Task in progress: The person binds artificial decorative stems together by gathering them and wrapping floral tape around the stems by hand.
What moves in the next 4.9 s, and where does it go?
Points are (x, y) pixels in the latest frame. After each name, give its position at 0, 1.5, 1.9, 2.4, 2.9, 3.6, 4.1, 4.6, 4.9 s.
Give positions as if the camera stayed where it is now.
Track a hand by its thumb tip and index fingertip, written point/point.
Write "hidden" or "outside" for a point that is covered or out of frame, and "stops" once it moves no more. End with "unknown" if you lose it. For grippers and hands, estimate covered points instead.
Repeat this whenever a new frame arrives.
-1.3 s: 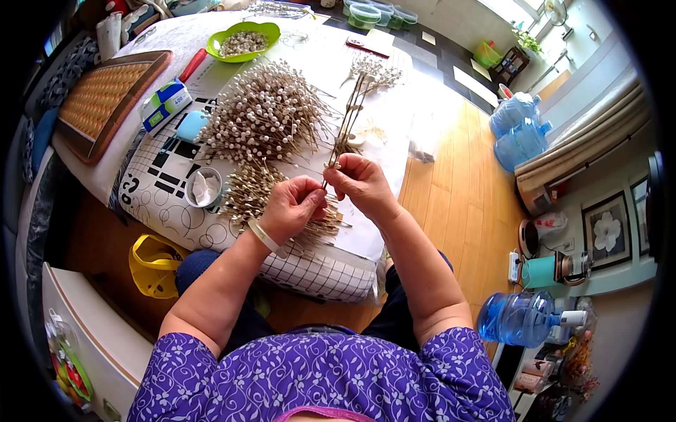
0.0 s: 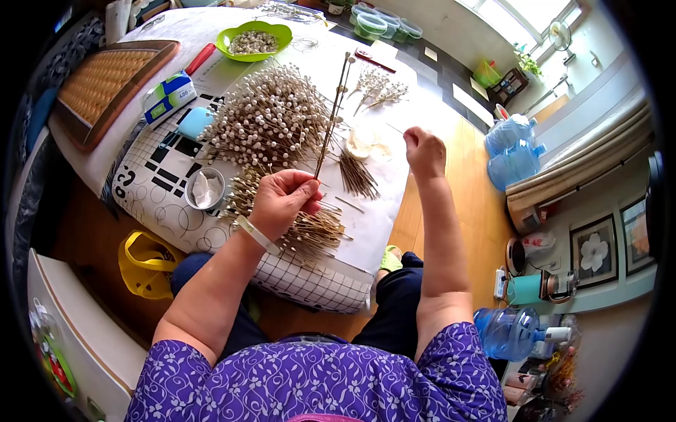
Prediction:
bunch of white-budded stems: (334, 114) (326, 123) (325, 121) (321, 118) (343, 140) (370, 151) (378, 155) (374, 155) (368, 153)
left hand: (315, 181)/(318, 184) (316, 182)/(318, 185) (318, 182)/(321, 184) (320, 181)/(323, 181) (324, 188)/(328, 189) (334, 200)/(337, 205) stops
right hand: (407, 136)/(405, 137) (353, 194)/(352, 195) (342, 200)/(344, 202) (325, 201)/(327, 201) (341, 187)/(338, 181) (348, 185)/(345, 187) (349, 195)/(347, 196) (345, 188)/(347, 193) (346, 191)/(345, 195)

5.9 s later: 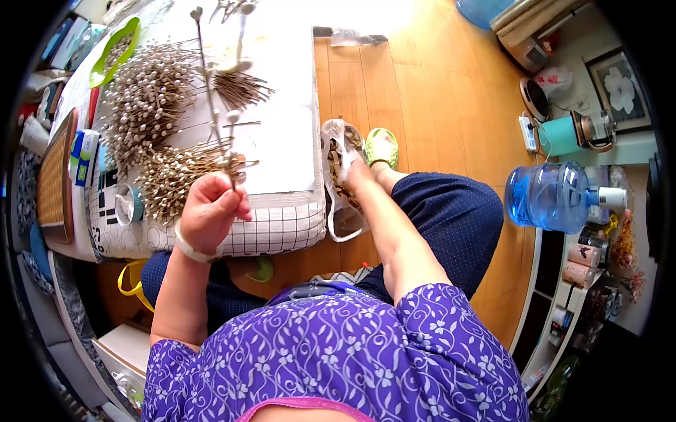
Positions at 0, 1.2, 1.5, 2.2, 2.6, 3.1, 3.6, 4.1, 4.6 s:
bunch of white-budded stems: (220, 95) (195, 98) (224, 126) (364, 168) (338, 190) (203, 93) (199, 101) (186, 82) (190, 78)
brown floral tape strip: hidden (334, 150) (350, 231) (385, 196) (323, 229) (246, 267) (235, 257) (224, 222) (225, 222)
left hand: (232, 192)/(234, 192) (207, 192)/(211, 192) (244, 232)/(248, 239) (328, 289)/(334, 293) (291, 295)/(298, 300) (193, 195)/(205, 200) (169, 208)/(177, 210) (177, 171)/(183, 171) (178, 166)/(183, 167)
right hand: (345, 171)/(351, 165) (359, 151)/(353, 153) (364, 194)/(345, 207) (405, 185)/(392, 186) (347, 269)/(309, 235) (226, 215)/(186, 160) (191, 206)/(198, 202) (182, 160)/(187, 157) (186, 158)/(189, 156)

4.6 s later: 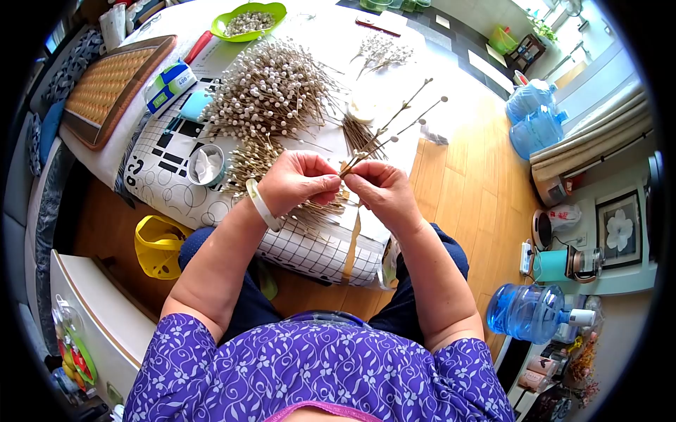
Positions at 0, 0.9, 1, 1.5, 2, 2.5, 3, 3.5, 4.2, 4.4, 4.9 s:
left hand: (337, 179)/(336, 181) (333, 177)/(334, 174) (332, 176)/(333, 173) (333, 174)/(332, 173) (336, 173)/(339, 164) (337, 174)/(344, 165) (339, 169)/(341, 173) (340, 175)/(343, 179) (340, 179)/(345, 192) stops

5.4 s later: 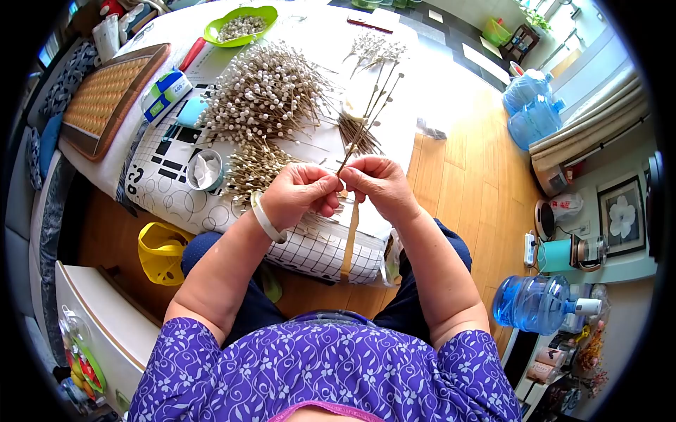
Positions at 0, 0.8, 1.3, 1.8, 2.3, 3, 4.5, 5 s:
bunch of white-budded stems: (367, 118) (370, 120) (335, 121) (331, 122) (343, 117) (354, 122) (337, 109) (350, 109)
left hand: (335, 179)/(339, 188) (338, 184)/(344, 190) (336, 179)/(338, 180) (337, 178)/(329, 179) (332, 176)/(331, 177) (334, 182)/(330, 186) (330, 172)/(334, 171) (336, 175)/(339, 177)
right hand: (346, 172)/(343, 174) (346, 171)/(344, 176) (334, 185)/(334, 184) (328, 190)/(333, 191) (331, 189)/(332, 190) (340, 205)/(333, 194) (335, 181)/(333, 183) (341, 169)/(340, 170)

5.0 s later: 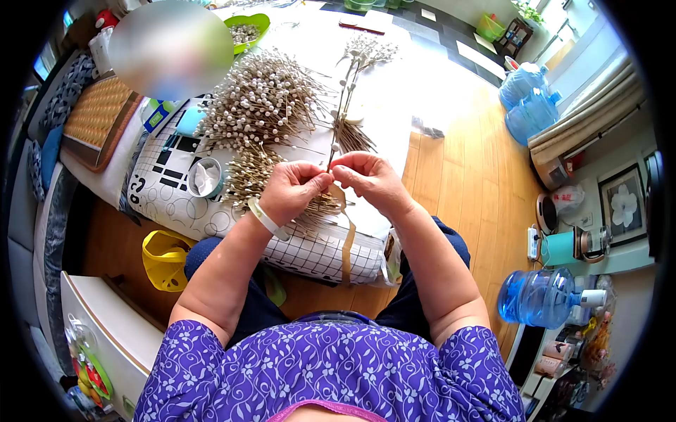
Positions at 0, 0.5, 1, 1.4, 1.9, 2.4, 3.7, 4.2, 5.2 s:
bunch of white-budded stems: (341, 112) (354, 114) (310, 102) (396, 175) (379, 154) (378, 147) (388, 191) (402, 218) (394, 178)
brown floral tape strip: (350, 234) (350, 233) (328, 232) (337, 273) (326, 262) (323, 261) (333, 268) (334, 260) (335, 244)
stem with round white buds: hidden hidden hidden hidden hidden (297, 79) (297, 152) (327, 166) (318, 131)
left hand: (330, 177)/(334, 179) (329, 184)/(334, 187) (307, 173)/(309, 171) (344, 250)/(348, 243) (339, 235)/(344, 231) (339, 233)/(345, 229) (332, 253)/(334, 247) (336, 256)/(335, 250) (331, 227)/(334, 220)
right hand: (335, 171)/(334, 172) (333, 169)/(337, 175) (358, 150)/(352, 150) (327, 153)/(328, 153) (287, 111)/(295, 111) (305, 92)/(310, 94) (308, 182)/(307, 187) (310, 170)/(312, 166) (330, 176)/(333, 173)

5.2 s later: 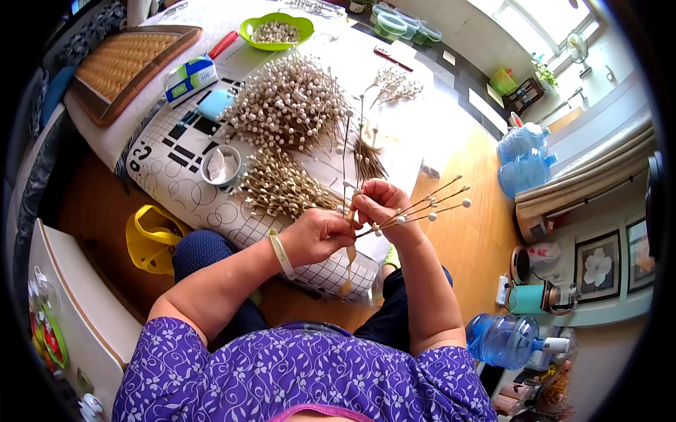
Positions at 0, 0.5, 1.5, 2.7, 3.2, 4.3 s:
bunch of white-budded stems: (414, 211) (414, 213) (411, 189) (414, 204) (413, 195) (415, 204)
stem with round white buds: (357, 153) (348, 158) (355, 145) (379, 144) (378, 146) (381, 169)
stem with small cream buds: (345, 160) (367, 154) (384, 156) (394, 150) (395, 153) (383, 159)
left hand: (348, 243)/(353, 238) (344, 240)/(349, 236) (348, 230)/(351, 227) (350, 235)/(355, 229) (349, 223)/(356, 216) (351, 236)/(353, 232)
right hand: (359, 197)/(361, 194) (352, 202)/(352, 203) (353, 203)/(352, 201) (359, 195)/(363, 199) (357, 191)/(363, 199) (378, 187)/(372, 177)

